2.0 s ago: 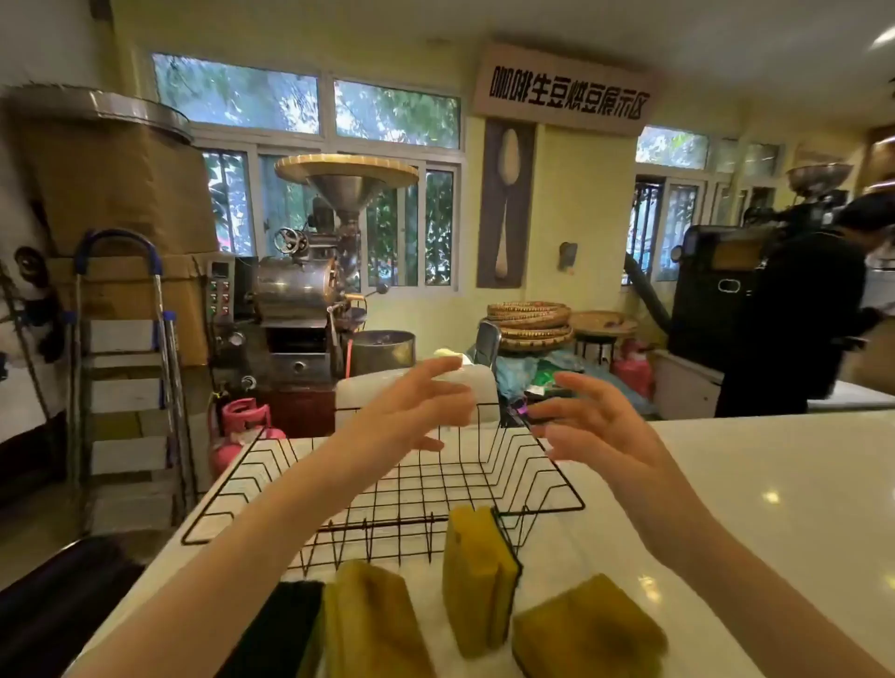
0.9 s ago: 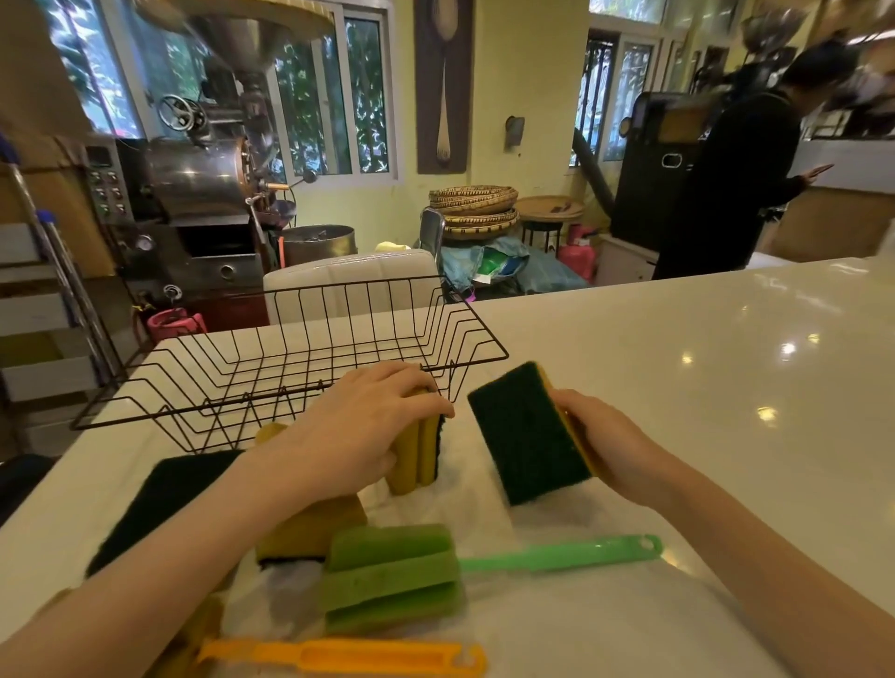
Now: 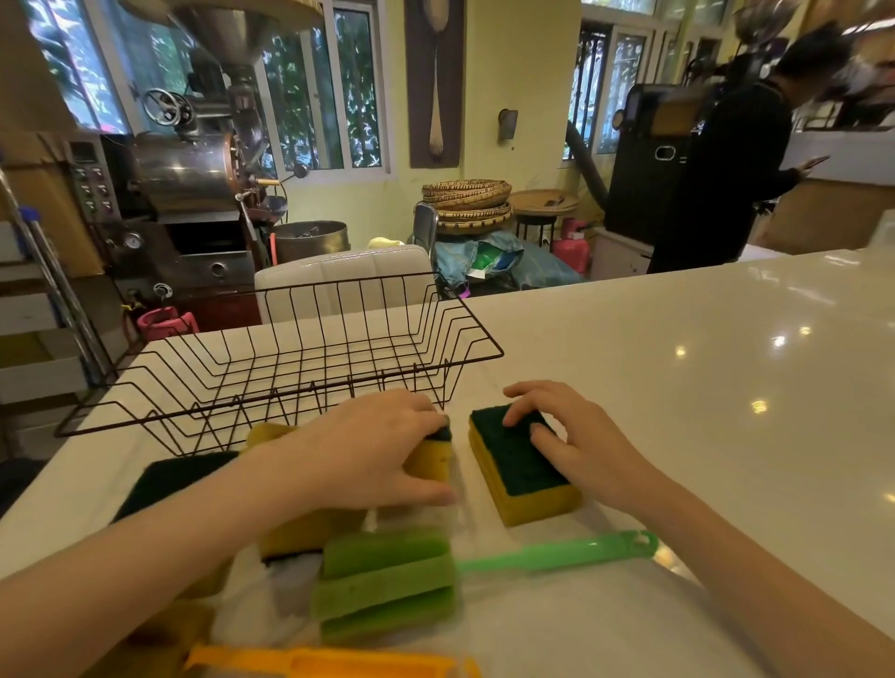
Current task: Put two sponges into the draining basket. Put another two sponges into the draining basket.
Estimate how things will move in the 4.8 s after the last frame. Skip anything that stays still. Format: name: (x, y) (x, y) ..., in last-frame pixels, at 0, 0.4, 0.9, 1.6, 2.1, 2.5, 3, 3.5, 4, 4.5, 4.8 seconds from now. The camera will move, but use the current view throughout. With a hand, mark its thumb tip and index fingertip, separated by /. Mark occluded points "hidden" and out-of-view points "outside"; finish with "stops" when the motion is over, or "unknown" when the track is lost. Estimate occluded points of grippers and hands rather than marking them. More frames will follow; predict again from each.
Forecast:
yellow sponge with green scouring pad: (522, 466) (521, 467) (525, 463) (424, 279) (398, 325) (401, 339) stops
yellow sponge with green scouring pad: (422, 463) (418, 477) (424, 452) (346, 308) (345, 343) (348, 344) (340, 344) stops
yellow sponge with green scouring pad: (305, 514) (305, 514) (305, 514) (305, 514) (305, 514) (305, 514) (305, 514) (305, 514) (297, 500) (277, 472) (318, 486)
yellow sponge with dark green scouring pad: (175, 496) (175, 496) (175, 496) (175, 496) (175, 496) (175, 496) (175, 496) (175, 496) (182, 515) (189, 523) (175, 526)
left hand: (472, 491)/(467, 415) (451, 517)/(457, 446) (446, 467)/(464, 411) (360, 323)/(372, 281) (358, 353)/(364, 319) (365, 354)/(368, 323) (345, 318)/(354, 280) (232, 398)/(240, 307) (207, 531)/(229, 434) (200, 568)/(221, 449) (173, 584)/(218, 462)
right hand: (527, 421)/(502, 417) (515, 438)/(494, 434) (526, 484)/(485, 426) (429, 300)/(406, 254) (403, 340)/(381, 309) (401, 351)/(382, 321) (372, 335)/(356, 288) (225, 454)/(193, 349) (224, 560)/(181, 455) (220, 526)/(248, 447) (293, 537)/(258, 426)

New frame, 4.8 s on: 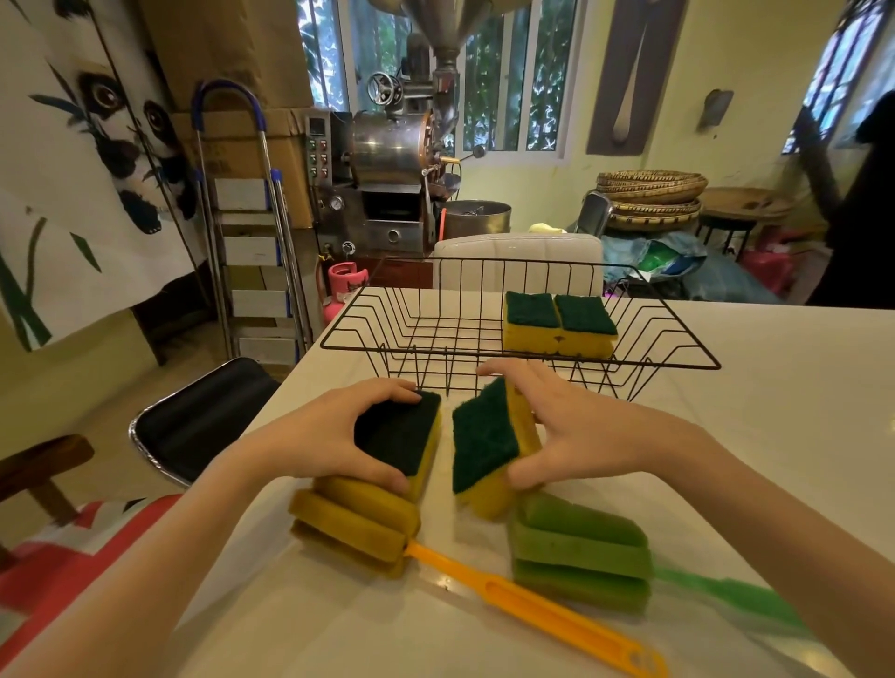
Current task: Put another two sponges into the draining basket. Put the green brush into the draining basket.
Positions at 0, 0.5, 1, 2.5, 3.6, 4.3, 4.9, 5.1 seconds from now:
yellow sponge with green scouring pad: (494, 446) (491, 459) (497, 441) (479, 320) (478, 312) stops
yellow sponge with dark green scouring pad: (396, 442) (393, 443) (402, 427) (422, 323) (428, 306) stops
green sponge brush with green handle: (640, 568) (640, 568) (640, 568) (640, 568) (640, 568) (646, 561) (602, 415) (555, 337)
left hand: (414, 487)/(438, 399) (413, 487)/(430, 406) (419, 450)/(442, 389) (439, 334)/(447, 298) (544, 361)/(555, 307) (632, 624)/(658, 516) (572, 435)/(603, 374) (523, 356)/(551, 298)
right hand: (495, 483)/(468, 378) (487, 490)/(492, 415) (480, 473)/(476, 398) (470, 329)/(469, 295) (541, 358)/(524, 290) (734, 599)/(702, 541) (685, 447)/(683, 428) (632, 360)/(623, 342)

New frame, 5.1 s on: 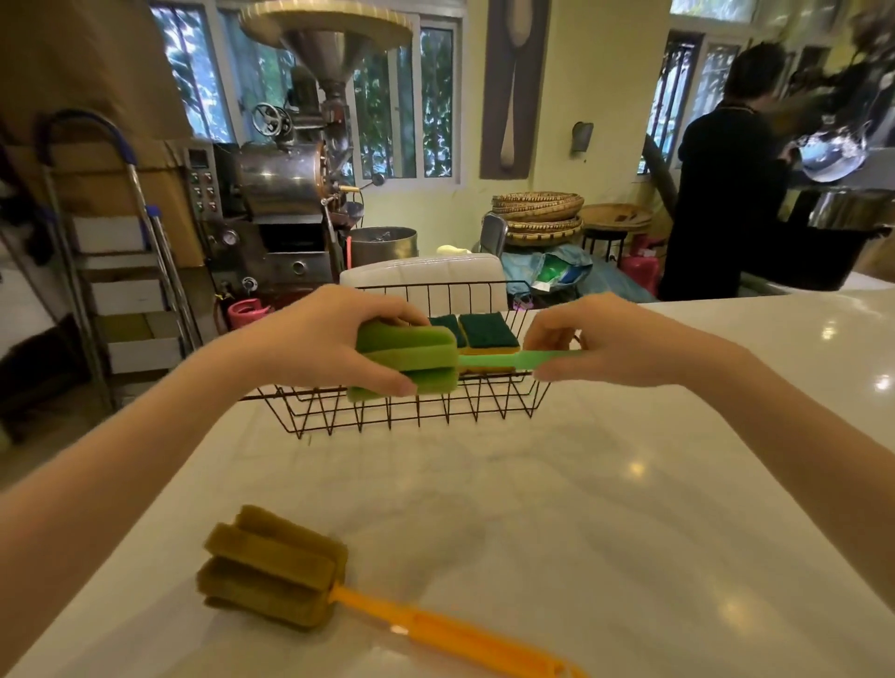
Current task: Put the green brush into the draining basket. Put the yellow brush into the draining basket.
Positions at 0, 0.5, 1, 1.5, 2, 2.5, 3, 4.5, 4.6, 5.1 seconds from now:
green sponge brush with green handle: (453, 361) (372, 359) (362, 385) stops
yellow sponge brush with orange handle: (336, 591) (336, 591) (336, 591) (336, 591) (336, 591) (336, 598) (367, 510) (460, 332) (461, 347) (461, 387)
left hand: (423, 385)/(444, 323) (349, 377)/(358, 333) (334, 400)/(345, 358) (331, 378)/(337, 349) (355, 455)/(379, 417) (324, 654)/(356, 550) (360, 545)/(384, 463) (377, 352)/(391, 339) (381, 362)/(393, 349) (378, 387)/(393, 382)
right hand: (526, 372)/(516, 356) (444, 344)/(431, 358) (420, 381)/(415, 386) (422, 364)/(404, 353) (416, 617)/(397, 550) (421, 656)/(410, 627) (431, 557)/(425, 527) (484, 338)/(470, 303) (484, 349)/(473, 319) (479, 377)/(479, 374)

